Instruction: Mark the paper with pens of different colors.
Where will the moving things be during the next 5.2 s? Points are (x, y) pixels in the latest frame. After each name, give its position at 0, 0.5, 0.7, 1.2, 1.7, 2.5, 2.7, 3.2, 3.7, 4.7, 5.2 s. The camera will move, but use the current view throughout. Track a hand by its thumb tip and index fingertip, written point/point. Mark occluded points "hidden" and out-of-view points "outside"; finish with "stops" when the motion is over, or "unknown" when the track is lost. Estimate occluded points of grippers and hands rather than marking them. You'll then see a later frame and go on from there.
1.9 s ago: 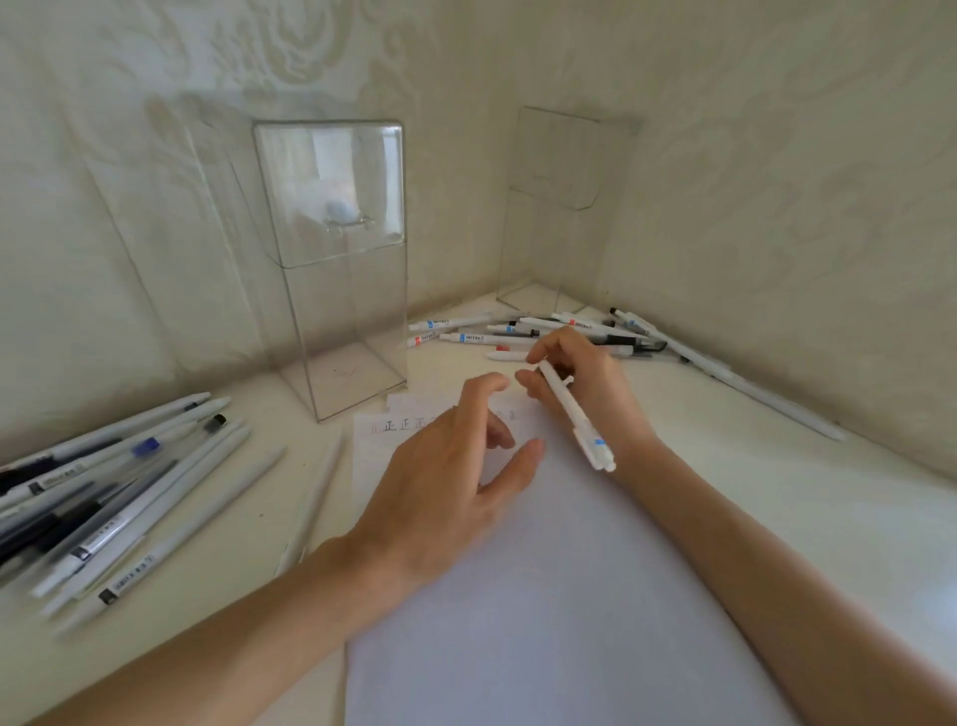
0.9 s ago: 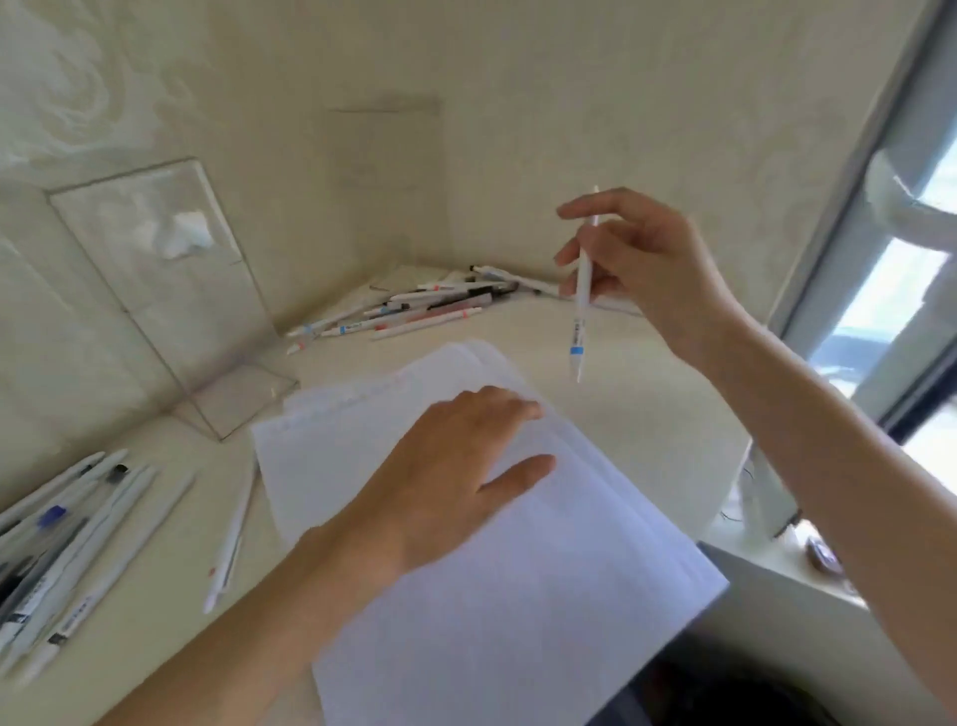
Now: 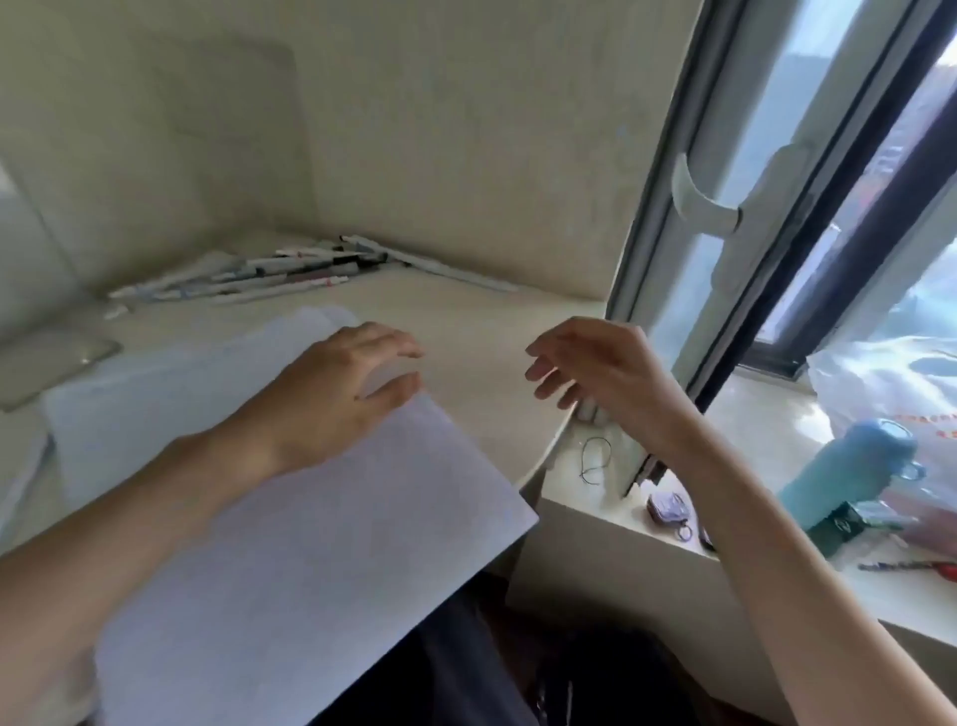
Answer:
white pen with red label: (281, 289) (281, 289) (297, 301) (299, 278) (297, 229) (321, 252) (316, 250) (340, 274) (325, 274) (322, 300) (268, 335)
left hand: (430, 377)/(431, 348) (225, 392)/(245, 370) (227, 390)/(247, 380) (224, 392)/(248, 377) (219, 392)/(248, 376) (221, 390)/(248, 376) (223, 388)/(248, 376) (273, 386)/(300, 339) (265, 387)/(298, 338) (259, 360)/(234, 327) (274, 376)/(273, 336)
right hand: (544, 349)/(532, 363) (316, 274)/(304, 281) (332, 276)/(320, 268) (316, 261)/(316, 260) (274, 172)/(246, 172) (284, 198)/(261, 225) (249, 235)/(262, 258) (250, 301)/(276, 299) (265, 311)/(281, 304) (224, 290)/(261, 305) (258, 291)/(218, 274)

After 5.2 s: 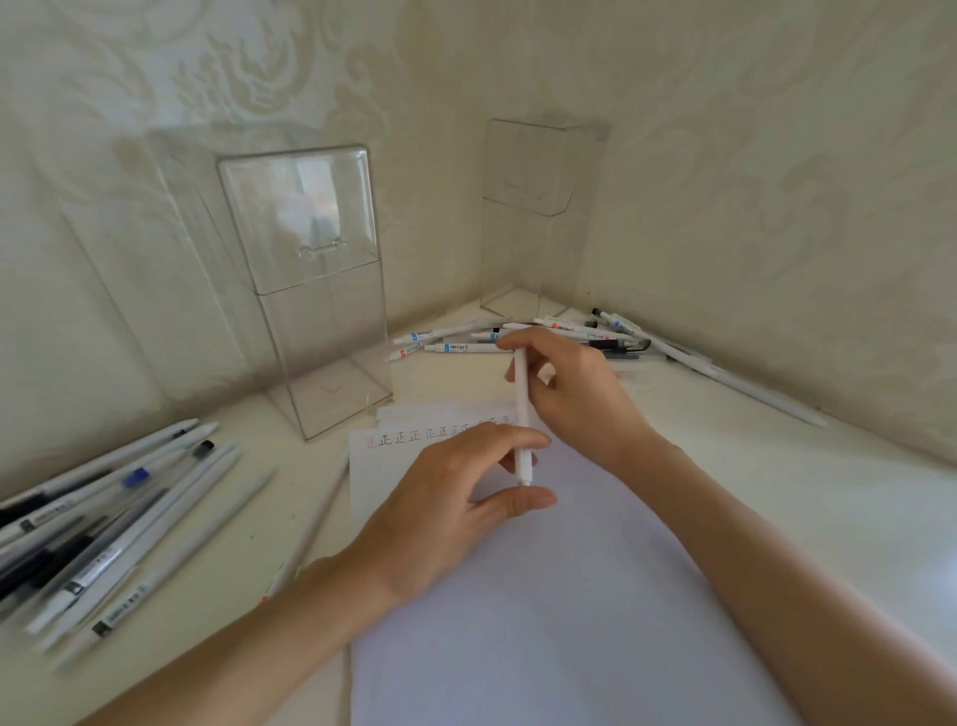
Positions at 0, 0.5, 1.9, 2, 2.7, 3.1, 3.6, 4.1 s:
white pen with red label: (522, 415) (561, 390) hidden hidden hidden hidden hidden hidden
translucent red gel pen: (537, 372) (537, 372) (537, 372) (537, 372) (553, 341) (503, 384) (521, 379) (623, 330)
left hand: (559, 499)/(558, 444) (610, 548)/(590, 419) (582, 485)/(591, 454) (544, 470)/(550, 446) (524, 465)/(507, 412) (460, 423)/(457, 425) (485, 416)/(474, 447) (539, 464)/(515, 418)
right hand: (529, 370)/(498, 347) (565, 334)/(549, 314) (645, 404)/(627, 418) (606, 373)/(593, 386) (550, 314)/(550, 328) (498, 381)/(510, 385) (476, 398)/(484, 411) (574, 339)/(565, 347)

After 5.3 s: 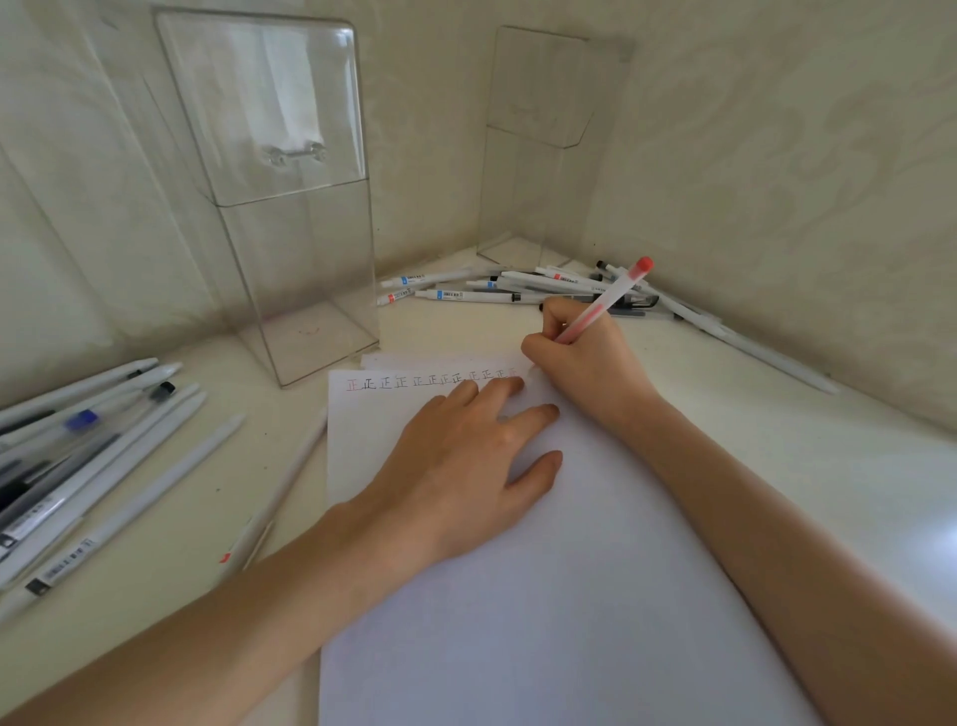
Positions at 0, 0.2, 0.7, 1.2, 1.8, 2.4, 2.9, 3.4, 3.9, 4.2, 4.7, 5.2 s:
translucent red gel pen: (591, 314) (590, 315) (607, 315) (593, 314) (571, 319) (609, 342) outside hidden hidden hidden hidden hidden
clear gel pen with black grip: (628, 313) (628, 313) (628, 313) (628, 313) (628, 313) (628, 313) (628, 313) (628, 313) (628, 313) (581, 310) (598, 322) (481, 384)
left hand: (562, 448)/(564, 397) (503, 426)/(525, 394) (496, 392)/(484, 339) (510, 386)/(496, 374) (516, 379)/(505, 375) (571, 418)/(531, 428) outside outside/(918, 574) (515, 425)/(518, 397) (480, 438)/(482, 421) (479, 437)/(485, 414) (477, 392)/(441, 364)
right hand: (530, 345)/(559, 346) (533, 344)/(559, 345) (537, 337)/(560, 344) (517, 328)/(559, 339) (552, 249)/(522, 325) (588, 280)/(623, 338) outside outside (592, 320)/(586, 331) (583, 321)/(573, 302) (601, 320)/(596, 307) (490, 375)/(462, 375)

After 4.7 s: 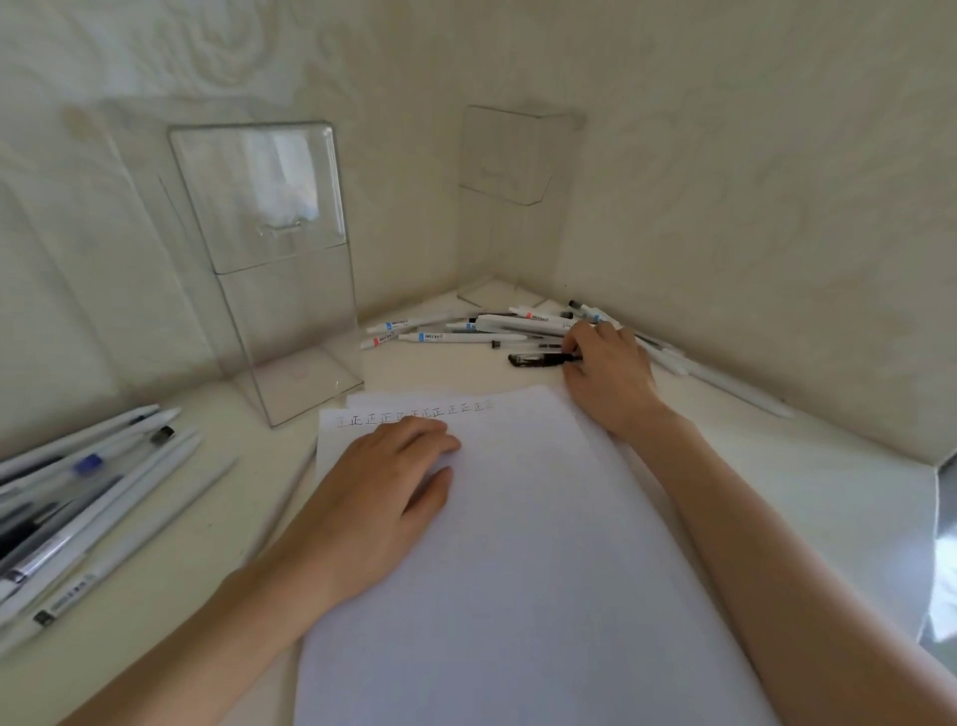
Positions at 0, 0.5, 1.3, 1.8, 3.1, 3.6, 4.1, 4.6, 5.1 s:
clear gel pen with black grip: (565, 358) (452, 417) (478, 387) (584, 322) (560, 340) (561, 338) (559, 347) (541, 357) (485, 345)
left hand: (451, 469)/(460, 447) (447, 427)/(418, 402) (428, 425)/(422, 442) (495, 442)/(464, 403) (524, 455)/(513, 402) (530, 448)/(518, 390) (453, 401)/(455, 392) (483, 400)/(486, 411) (432, 395)/(445, 388)
right hand: (571, 356)/(568, 343) (463, 411)/(438, 412) (425, 388)/(445, 404) (523, 313)/(524, 341) (510, 368)/(534, 370) (511, 371)/(536, 371) (511, 308)/(496, 351) (501, 328)/(521, 370) (481, 314)/(459, 359)

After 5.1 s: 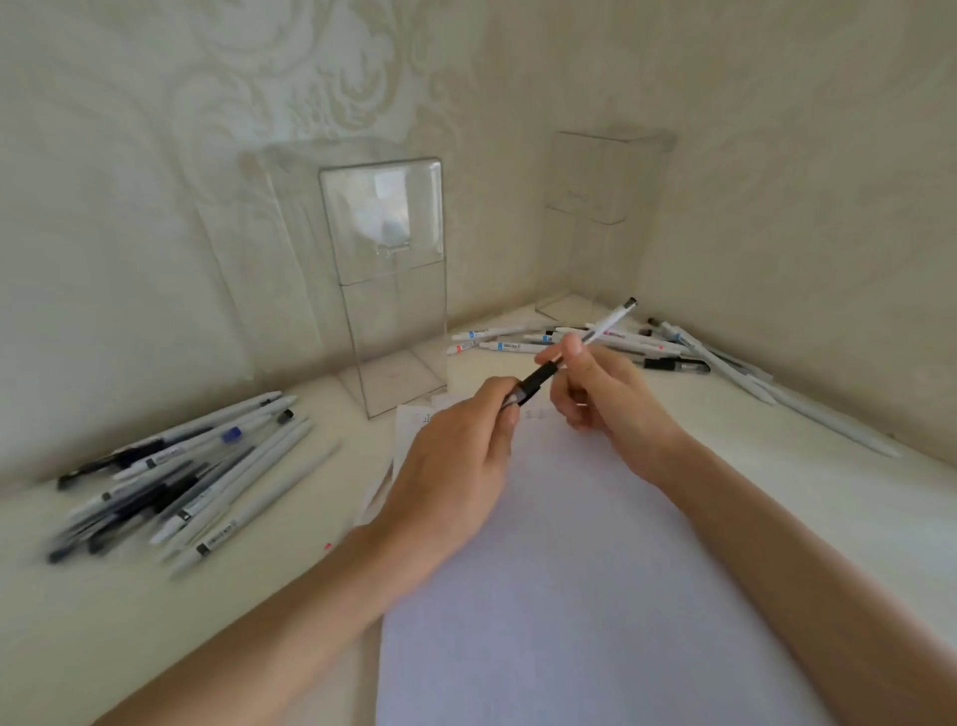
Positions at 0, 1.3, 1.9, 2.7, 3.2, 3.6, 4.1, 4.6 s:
clear gel pen with black grip: (565, 356) (307, 495) stops
clear gel pen with black grip: (655, 364) (633, 370) (573, 372) (635, 343) (647, 359) (637, 360) stops
left hand: (514, 399)/(526, 394) (548, 456)/(550, 447) (538, 416)/(531, 417) (587, 442)/(528, 401) (606, 480)/(621, 427) stops
right hand: (564, 327)/(539, 368) (634, 367)/(630, 363) (544, 377)/(578, 384) (624, 322)/(584, 351) (602, 372)/(628, 380) stops

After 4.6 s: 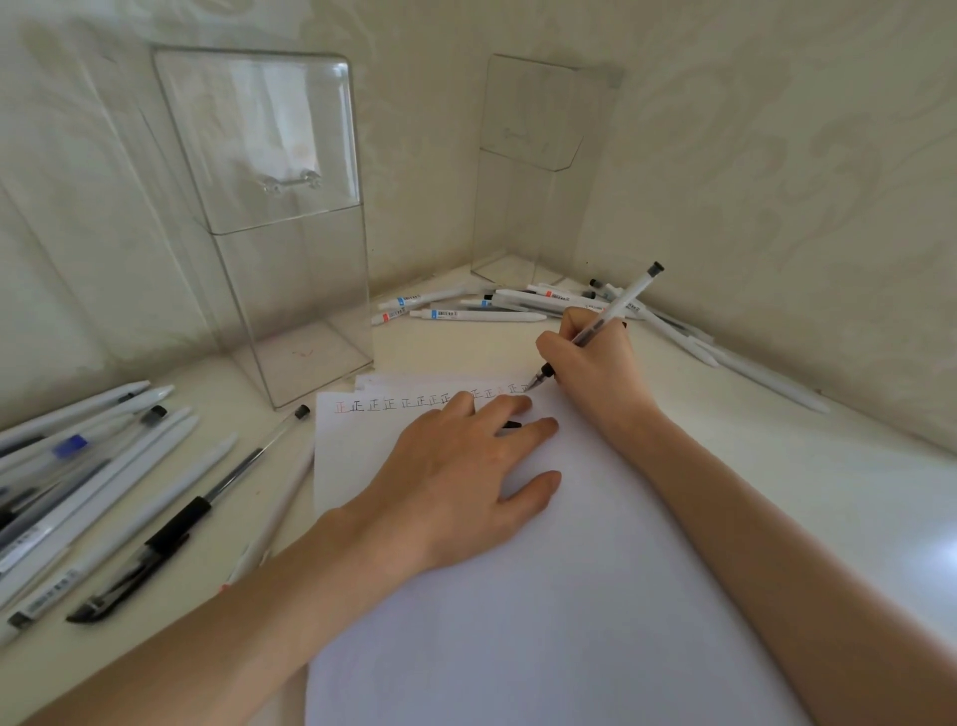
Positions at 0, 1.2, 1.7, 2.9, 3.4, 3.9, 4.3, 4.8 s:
clear gel pen with black grip: (193, 513) (193, 513) (193, 513) (74, 575) (59, 545) (43, 514) stops
clear gel pen with black grip: (594, 326) (572, 325) (526, 352) hidden hidden (62, 522) stops
white pen with blue label: (467, 314) (467, 314) (467, 314) (467, 314) (467, 314) (467, 314) (467, 314) (510, 306)
bunch of white and black pens: (72, 486) (72, 486) (72, 486) (5, 507) outside outside stops
white sheets of paper: (520, 557) (520, 557) (520, 557) (535, 552) (552, 538) stops
left hand: (562, 462)/(573, 399) (507, 391)/(508, 387) (454, 394)/(449, 396) (234, 511)/(299, 460) (99, 527)/(177, 473) (500, 443)/(506, 410) (486, 445)/(504, 425) (486, 444)/(506, 423)
right hand: (548, 346)/(576, 355) (506, 321)/(505, 353) (513, 301)/(478, 340) (471, 413)/(451, 371) (474, 411)/(454, 370) (494, 420)/(477, 373) (510, 312)/(496, 305) (537, 305)/(537, 297)

